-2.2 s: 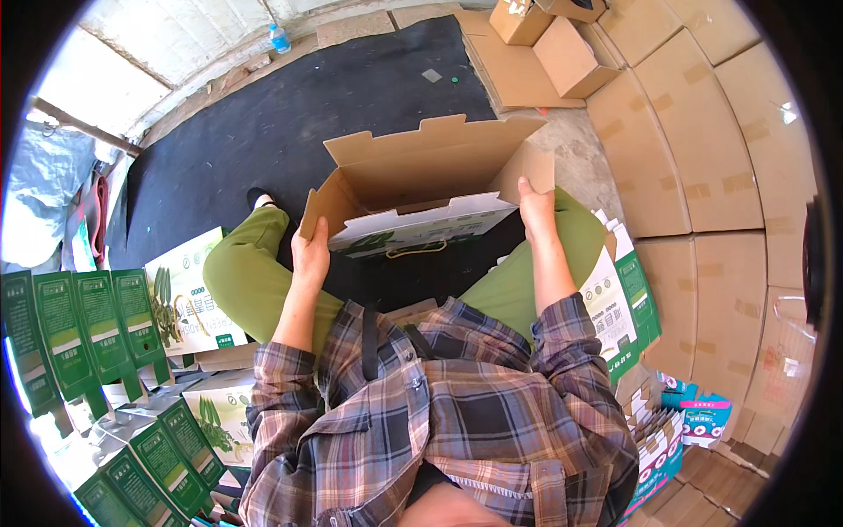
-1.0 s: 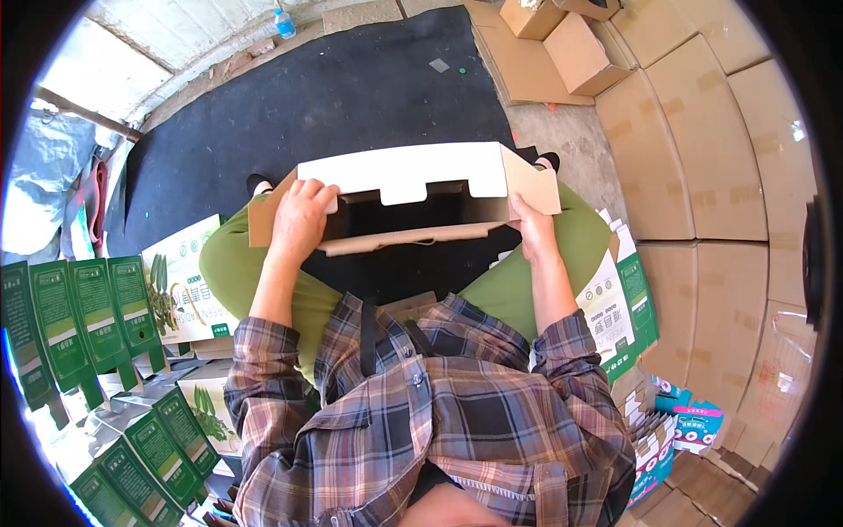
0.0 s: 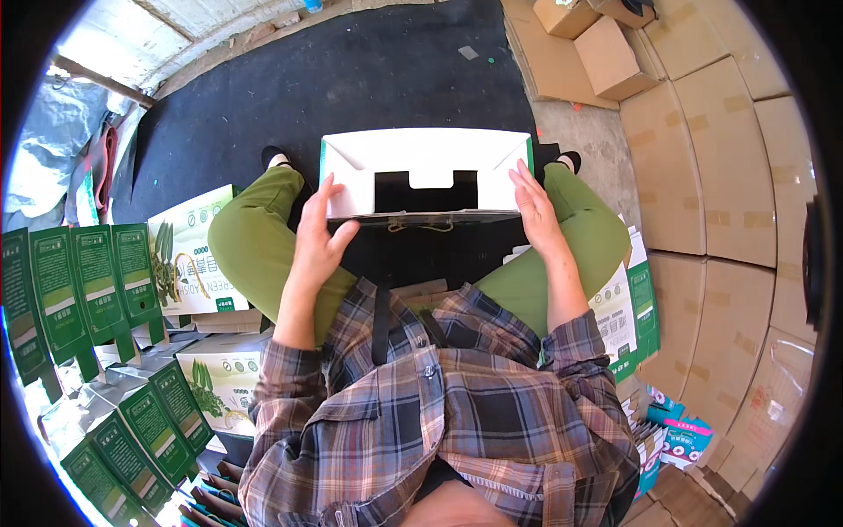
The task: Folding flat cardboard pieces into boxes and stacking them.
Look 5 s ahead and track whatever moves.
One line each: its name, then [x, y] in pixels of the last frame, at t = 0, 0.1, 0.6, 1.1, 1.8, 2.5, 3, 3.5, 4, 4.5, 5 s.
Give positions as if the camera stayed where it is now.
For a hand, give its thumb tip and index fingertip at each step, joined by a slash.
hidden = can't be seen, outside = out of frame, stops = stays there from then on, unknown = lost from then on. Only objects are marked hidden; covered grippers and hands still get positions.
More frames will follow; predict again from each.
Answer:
green and white gift box: [425, 180] [426, 174] [426, 173] [426, 178] [429, 182] [430, 154] [429, 163] [429, 160] [424, 161] [425, 162] [393, 115]
left hand: [353, 216]/[333, 172] [368, 205]/[351, 160] [386, 208]/[381, 176] [384, 217]/[381, 189] [314, 143]/[338, 154] [321, 158]/[333, 169] [348, 171]/[340, 150] [353, 162]/[350, 142] [377, 204]/[384, 157] [398, 202]/[402, 159] [395, 161]/[360, 128]
right hand: [519, 183]/[511, 169] [520, 179]/[511, 167] [492, 214]/[493, 176] [494, 218]/[493, 191] [521, 173]/[509, 182] [521, 169]/[515, 169] [528, 151]/[518, 149] [506, 174]/[518, 150] [488, 200]/[490, 157] [492, 201]/[492, 153] [580, 152]/[586, 127]

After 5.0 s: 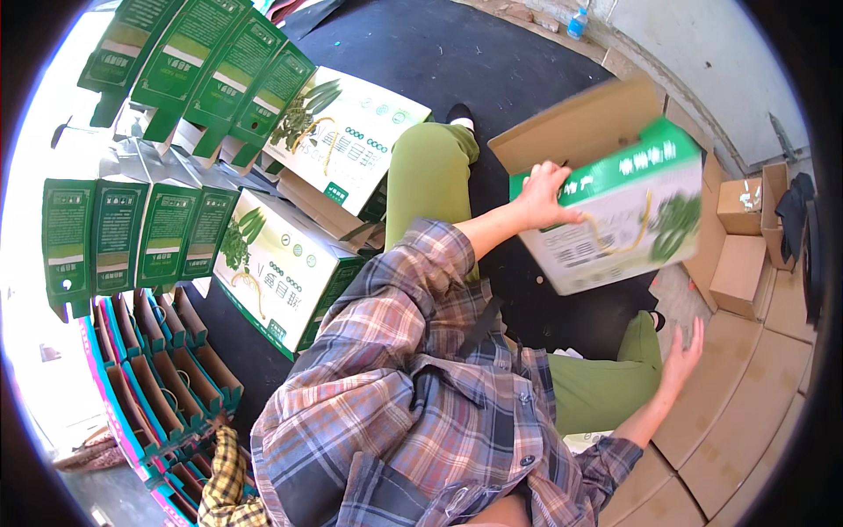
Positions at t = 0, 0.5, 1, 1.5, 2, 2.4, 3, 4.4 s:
green and white gift box: [606, 191] [478, 34] [339, 124] [319, 117] [337, 116] stops
green and white gift box: [616, 450] [616, 450] [616, 450] [616, 450] [616, 450] [605, 461] [686, 479] [627, 268]
left hand: [577, 221]/[571, 173] [358, 21]/[385, 11] [296, 151]/[310, 142] [276, 144]/[259, 166] [497, 147]/[507, 124] [528, 202]/[543, 194] [525, 190]/[536, 182] [534, 185]/[535, 172]
right hand: [680, 327]/[697, 314] [701, 361]/[709, 354] [628, 404]/[630, 404] [529, 423]/[554, 427] [526, 419]/[560, 417] [546, 434]/[573, 430] [679, 520]/[687, 518] [687, 296]/[674, 280]

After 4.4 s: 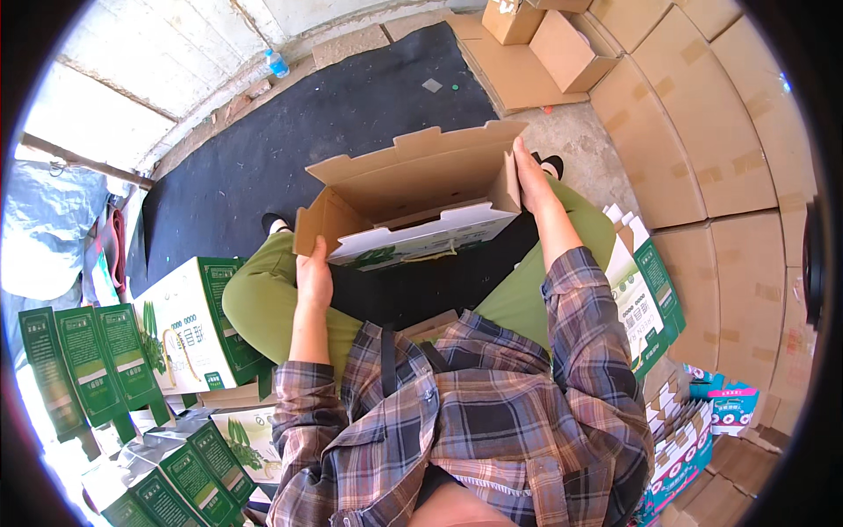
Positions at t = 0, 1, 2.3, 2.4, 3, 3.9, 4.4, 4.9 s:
green and white gift box: [415, 204] [395, 210] [383, 215] [382, 215] [390, 207] [411, 237] [396, 183] [406, 207]
left hand: [320, 231]/[317, 219] [268, 237]/[236, 223] [312, 258]/[283, 233] [322, 263]/[290, 232] [368, 242]/[356, 215] [297, 211]/[325, 213] [297, 221]/[317, 219] [322, 232]/[316, 217]
right hand: [521, 132]/[504, 134] [511, 187]/[517, 172] [488, 197]/[482, 180] [489, 195]/[482, 180] [471, 223]/[463, 189] [498, 182]/[490, 194] [508, 167]/[502, 170] [496, 192]/[493, 187]

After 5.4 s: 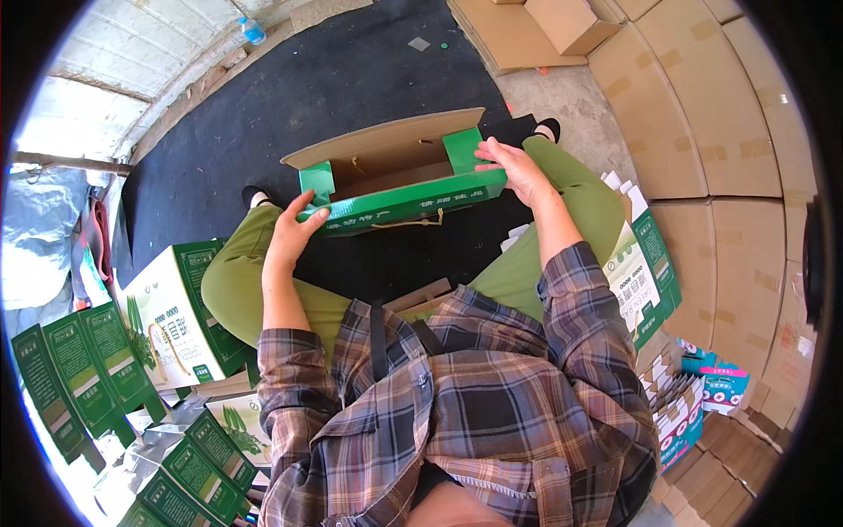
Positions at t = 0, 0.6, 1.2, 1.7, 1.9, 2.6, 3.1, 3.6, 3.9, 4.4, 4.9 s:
green and white gift box: [399, 175] [393, 172] [393, 179] [397, 175] [395, 176] [395, 179] [306, 134] [167, 392] [234, 450] [283, 443] [267, 441]
left hand: [329, 207]/[311, 185] [325, 197]/[306, 173] [351, 225]/[328, 181] [353, 232]/[350, 183] [352, 233]/[348, 185] [379, 228]/[371, 187] [339, 191]/[287, 164] [184, 477]/[172, 447] [283, 526]/[274, 503] [306, 494]/[303, 477] [290, 487]/[294, 473]
right hand: [489, 137]/[480, 142] [465, 168]/[483, 141] [459, 196]/[465, 147] [459, 208]/[449, 156] [461, 206]/[446, 160] [462, 204]/[445, 156] [514, 120]/[518, 88] [517, 118]/[511, 99] [510, 112]/[503, 95] [515, 114]/[509, 100] [522, 107]/[517, 93]

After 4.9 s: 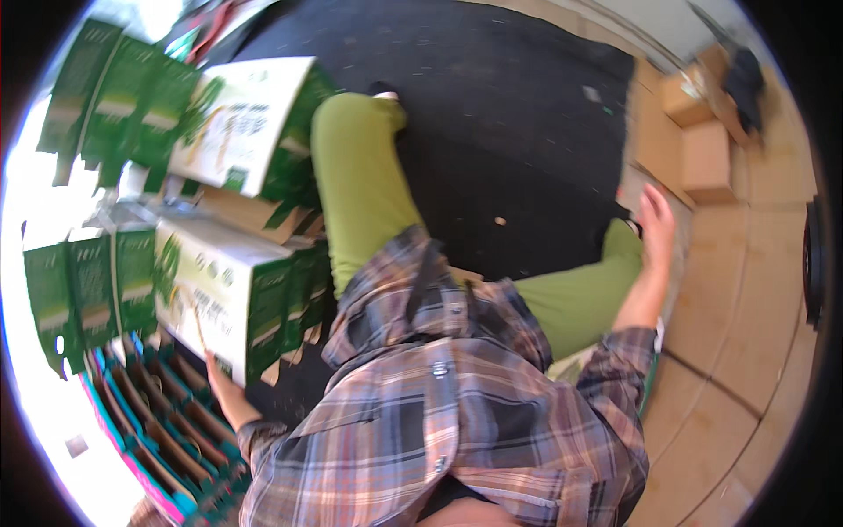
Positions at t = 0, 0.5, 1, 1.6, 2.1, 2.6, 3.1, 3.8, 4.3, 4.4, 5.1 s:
green and white gift box: [221, 292] [213, 259] stops
green and white gift box: [637, 379] [637, 379] [637, 379] [632, 391] [704, 419] [685, 187] [560, 148] [563, 173] [558, 151] [551, 149] [551, 173]
left hand: [207, 348]/[218, 339] [254, 143]/[250, 126] [440, 177]/[452, 167] [441, 180]/[454, 171] [445, 171]/[455, 163] [444, 115]/[447, 105] [402, 88]/[415, 82] [447, 148]/[454, 133] [412, 101]/[419, 95] [406, 100]/[408, 94] [459, 125]/[479, 116]
right hand: [647, 194]/[648, 182] [629, 335]/[635, 333] [538, 378]/[564, 370] [605, 391]/[614, 382] [717, 463]/[722, 463] [750, 306]/[756, 296] [663, 200]/[666, 186] [626, 186]/[674, 198] [625, 218]/[642, 199] [619, 222]/[634, 202] [603, 249]/[614, 236]

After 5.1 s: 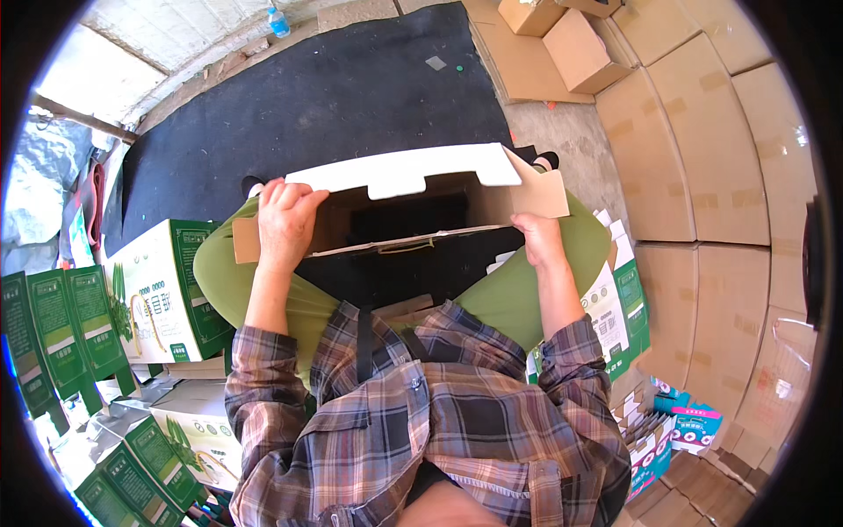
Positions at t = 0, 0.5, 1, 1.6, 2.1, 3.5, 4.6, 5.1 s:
green and white gift box: [408, 202] [391, 216] [392, 208] [398, 198] [395, 200] [402, 184] [401, 187] [393, 185]
left hand: [314, 202]/[323, 184] [316, 222]/[332, 202] [303, 284]/[268, 230] [357, 240]/[348, 205] [361, 248]/[351, 213] [304, 199]/[312, 201] [337, 228]/[323, 187] [329, 207]/[324, 181]
right hand: [514, 212]/[518, 193] [504, 208]/[497, 176] [500, 202]/[493, 182] [470, 231]/[467, 186] [472, 223]/[474, 185] [497, 177]/[491, 177] [488, 169]/[487, 161] [472, 200]/[475, 165]

